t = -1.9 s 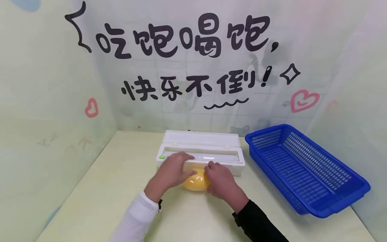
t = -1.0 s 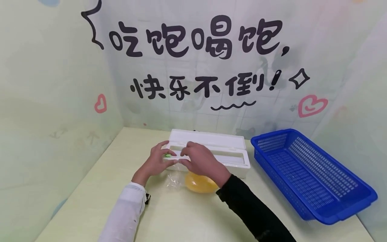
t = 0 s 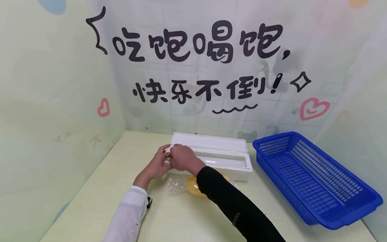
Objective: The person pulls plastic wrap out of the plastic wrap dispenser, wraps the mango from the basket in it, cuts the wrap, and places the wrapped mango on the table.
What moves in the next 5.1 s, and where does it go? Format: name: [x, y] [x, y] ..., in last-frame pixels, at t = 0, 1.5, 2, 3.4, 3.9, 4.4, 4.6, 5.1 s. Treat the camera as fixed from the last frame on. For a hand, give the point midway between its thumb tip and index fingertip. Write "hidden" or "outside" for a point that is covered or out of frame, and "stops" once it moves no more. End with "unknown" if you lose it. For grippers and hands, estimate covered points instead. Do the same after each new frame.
green slide cutter of the wrap dispenser: hidden [189, 161] [204, 162] [244, 166] [248, 167] stops
right hand: [168, 160] [187, 162] [202, 163] [241, 165] [246, 166] [209, 172] [201, 177] [201, 184]

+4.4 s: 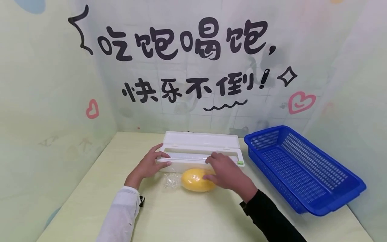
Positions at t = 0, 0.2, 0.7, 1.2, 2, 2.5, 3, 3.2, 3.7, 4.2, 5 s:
yellow mango in plastic wrap: [200, 180] [199, 180] [197, 180] [195, 183] [204, 169] [208, 173] [210, 172] [211, 165] [210, 164] [207, 166] [212, 161]
left hand: [165, 161] [165, 161] [163, 159] [169, 150] [199, 171] [207, 173] [207, 171] [211, 163] [203, 153] [195, 154] [207, 152]
right hand: [201, 169] [194, 174] [194, 181] [192, 185] [195, 179] [202, 161] [201, 168] [205, 164] [204, 163] [201, 164] [211, 153]

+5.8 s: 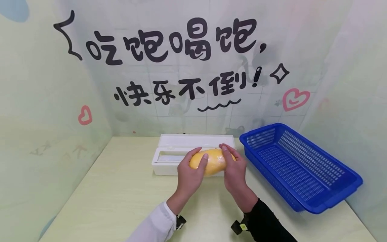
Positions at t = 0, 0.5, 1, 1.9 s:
yellow mango in plastic wrap: [211, 161] [209, 159] [206, 157] [207, 185]
left hand: [200, 153] [197, 150] [194, 157] [194, 185]
right hand: [218, 146] [215, 148] [214, 152] [212, 186]

